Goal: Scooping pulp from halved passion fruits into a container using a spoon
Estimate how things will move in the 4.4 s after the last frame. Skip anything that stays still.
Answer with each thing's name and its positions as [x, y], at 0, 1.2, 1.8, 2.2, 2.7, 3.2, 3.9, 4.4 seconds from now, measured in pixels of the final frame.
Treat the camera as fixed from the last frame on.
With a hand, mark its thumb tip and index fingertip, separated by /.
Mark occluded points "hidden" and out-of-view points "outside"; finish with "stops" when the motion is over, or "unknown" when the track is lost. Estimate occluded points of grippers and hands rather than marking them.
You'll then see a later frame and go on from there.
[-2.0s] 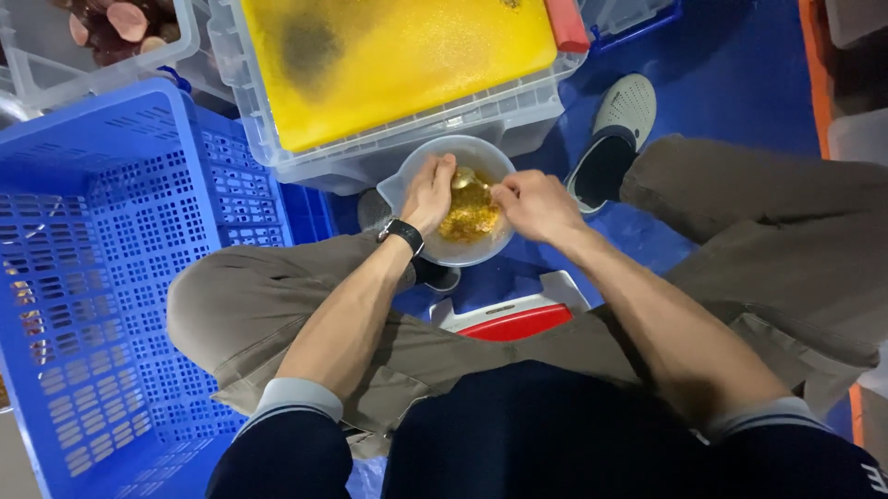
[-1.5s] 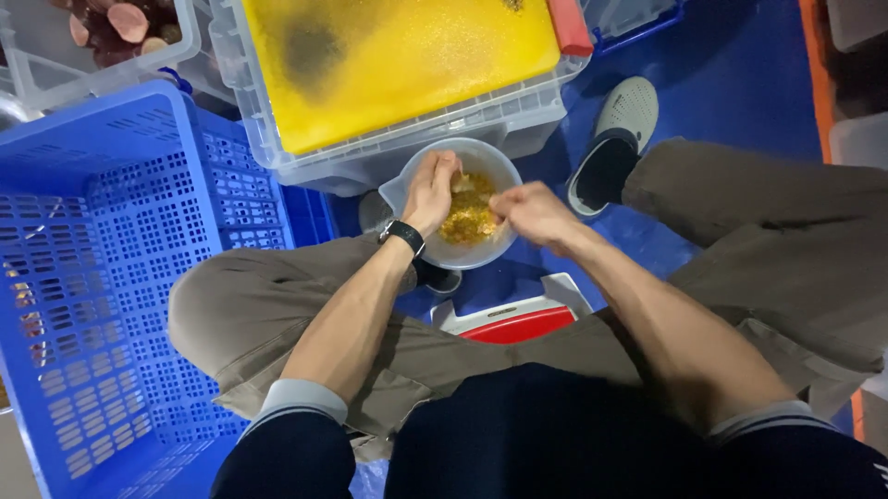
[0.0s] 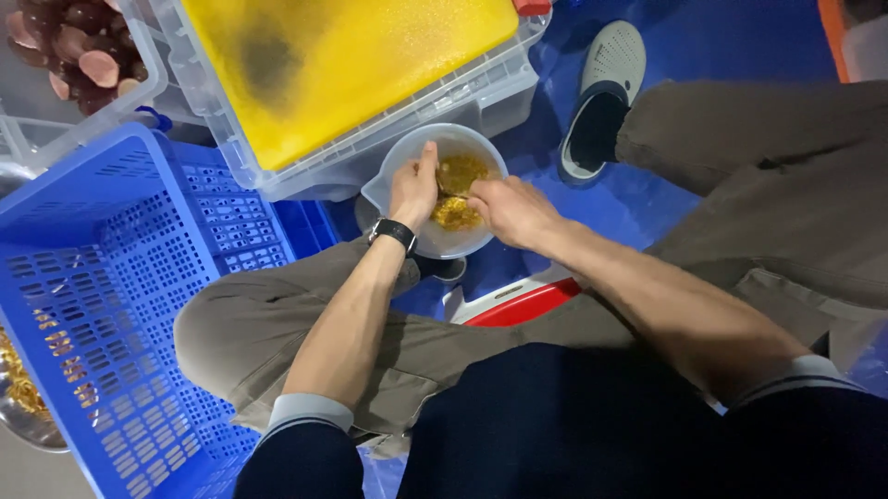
metal spoon: [462, 193] [473, 188] [465, 191] [464, 202] [474, 207] [457, 198] [435, 187] [451, 209]
passion fruit half: [436, 180] [433, 190] [432, 178] [426, 179] [406, 165] [399, 162] hidden hidden
left hand: [431, 144]/[437, 172] [427, 154]/[440, 204] [430, 148]/[430, 173] [428, 152]/[427, 174] [411, 146]/[409, 170] [431, 169]/[401, 176] [415, 164]/[390, 183] [406, 162]/[380, 179]
right hand: [476, 196]/[482, 208] [491, 189]/[504, 207] [486, 199]/[485, 221] [481, 205]/[480, 230] [490, 217]/[496, 226] [442, 227]/[444, 230] [458, 223]/[459, 224] [459, 229]/[460, 239]

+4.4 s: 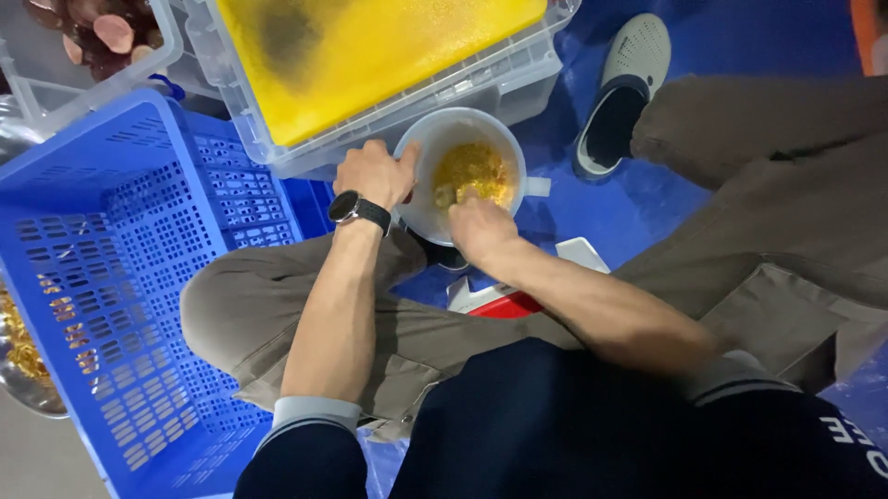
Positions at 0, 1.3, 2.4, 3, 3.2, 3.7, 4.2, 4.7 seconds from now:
metal spoon: [457, 198] [457, 196] hidden hidden [466, 192] [443, 180] [435, 180] [430, 191]
passion fruit half: hidden hidden outside outside outside [355, 127] [391, 176] [415, 187]
left hand: [413, 149]/[386, 165] [241, 43]/[267, 42] outside outside outside [377, 159]/[349, 99] [398, 204]/[394, 152] [416, 216]/[408, 168]
right hand: [464, 219]/[465, 229] [489, 209]/[478, 206] unknown

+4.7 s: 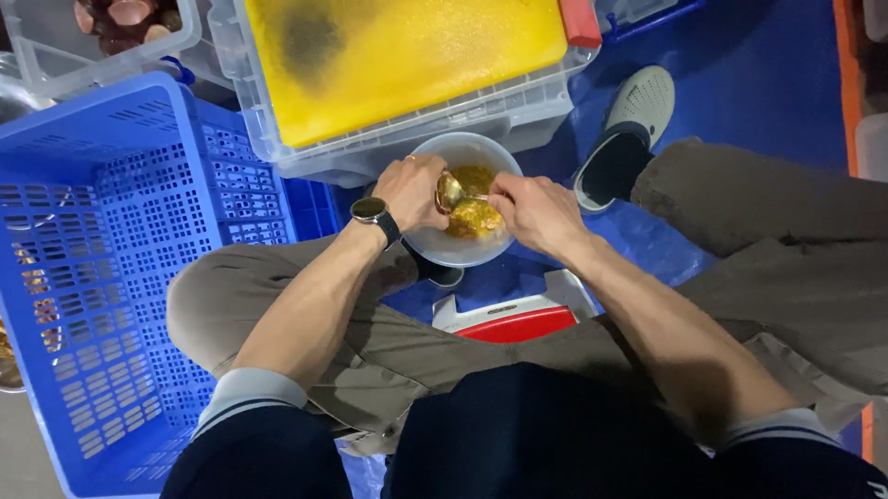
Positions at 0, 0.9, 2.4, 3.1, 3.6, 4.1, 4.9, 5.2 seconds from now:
metal spoon: [468, 195] [473, 185] [480, 196] [486, 190] [493, 198] [486, 208] [482, 197] [481, 200]
passion fruit half: [447, 191] [453, 185] [460, 185] [468, 187] stops
left hand: [444, 219]/[441, 173] [446, 210]/[448, 169] [457, 199]/[444, 192] [452, 206]/[458, 171] [465, 163]/[462, 167] [466, 162]/[462, 167] [464, 155]/[456, 168] [456, 170]/[453, 175]
right hand: [494, 201]/[499, 207] [493, 189]/[508, 200] [513, 208]/[510, 209] [502, 197]/[510, 212] [512, 203]/[517, 214] [506, 215]/[511, 228] [496, 213]/[503, 219] [511, 211]/[509, 213]

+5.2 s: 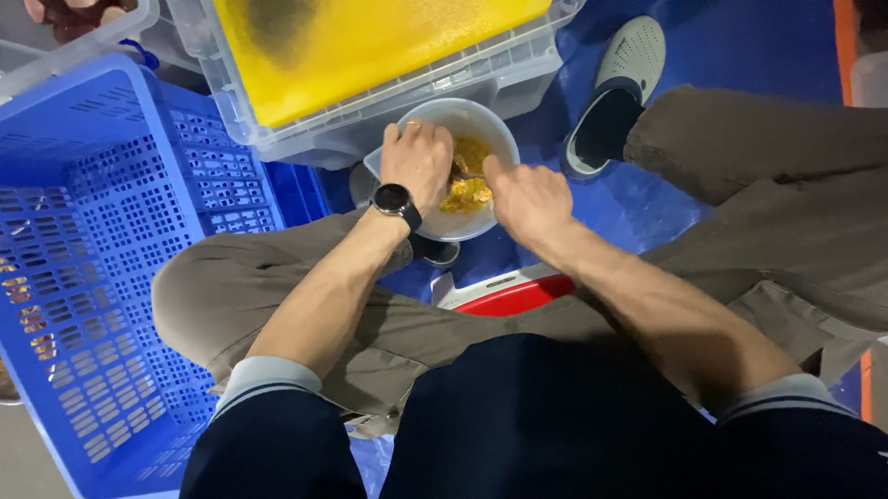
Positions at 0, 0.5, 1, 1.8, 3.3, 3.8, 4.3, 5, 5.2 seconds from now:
metal spoon: [469, 175] [471, 175] [470, 178] [468, 179] hidden hidden hidden [459, 172] [447, 179]
passion fruit half: [454, 168] [449, 165] [445, 168] [297, 60] hidden hidden hidden hidden hidden
passion fruit half: hidden hidden hidden hidden hidden hidden outside [392, 168] [404, 178]
left hand: [441, 146]/[438, 151] [444, 167]/[430, 172] [437, 193]/[430, 163] [310, 95]/[270, 31] outside outside outside [411, 198]/[393, 138] [417, 211]/[409, 155]

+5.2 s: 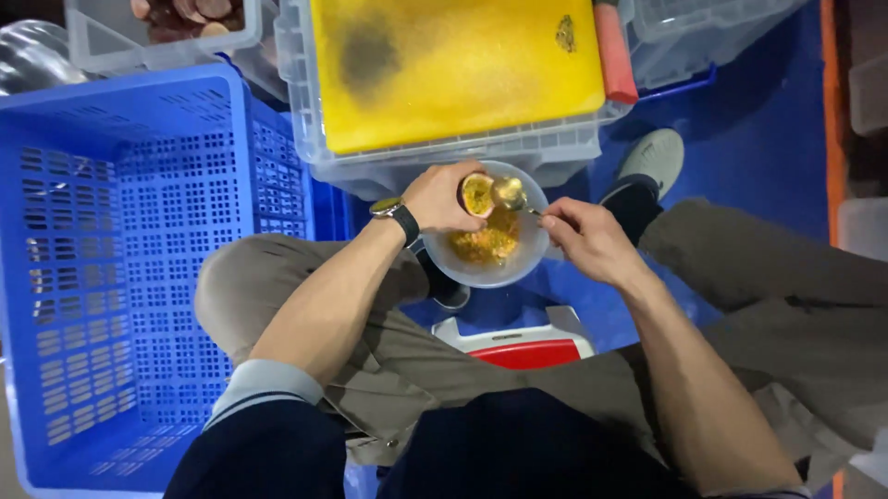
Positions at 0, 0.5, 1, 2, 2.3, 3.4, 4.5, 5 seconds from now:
metal spoon: [522, 204] [517, 215] [505, 227] [507, 227] [518, 219] [500, 236] [510, 219] [510, 217]
passion fruit half: [477, 195] [483, 213] [483, 221] [483, 218] [479, 215] [482, 221] [488, 209] [489, 210]
left hand: [483, 227]/[486, 177] [486, 248]/[488, 202] [485, 254]/[490, 216] [475, 241]/[481, 207] [468, 240]/[473, 202] [464, 236]/[470, 208] [488, 227]/[484, 193] [477, 232]/[487, 189]
right hand: [552, 221]/[542, 232] [539, 229]/[534, 237] [531, 229]/[532, 239] [527, 238]/[522, 247] [539, 233]/[533, 242] [530, 248]/[523, 243] [528, 233]/[524, 245] [525, 230]/[521, 242]

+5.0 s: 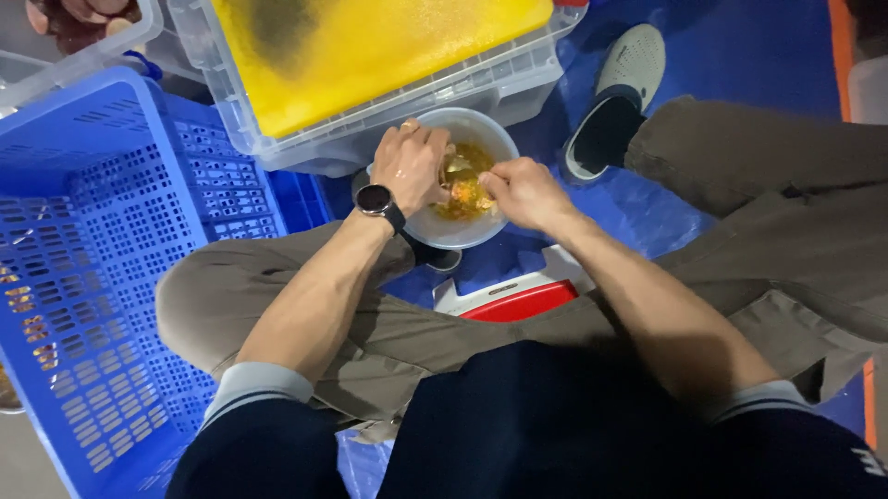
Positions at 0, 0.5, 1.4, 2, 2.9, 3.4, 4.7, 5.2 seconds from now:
metal spoon: [468, 171] [476, 185] [466, 169] [487, 156] [479, 167] [449, 213] hidden hidden
passion fruit half: [447, 168] [445, 166] [441, 164] [437, 152] [439, 144] [430, 128] hidden hidden
left hand: [440, 194]/[437, 146] [459, 143]/[451, 137] [434, 185]/[427, 158] [444, 174]/[435, 129] [442, 171]/[438, 115] [422, 166]/[420, 101] outside outside
right hand: [486, 182]/[486, 195] [495, 191]/[500, 208] [506, 180]/[508, 188] [509, 168]/[510, 173] [496, 178]/[495, 180] [466, 216]/[476, 219] [468, 260]/[466, 256] unknown

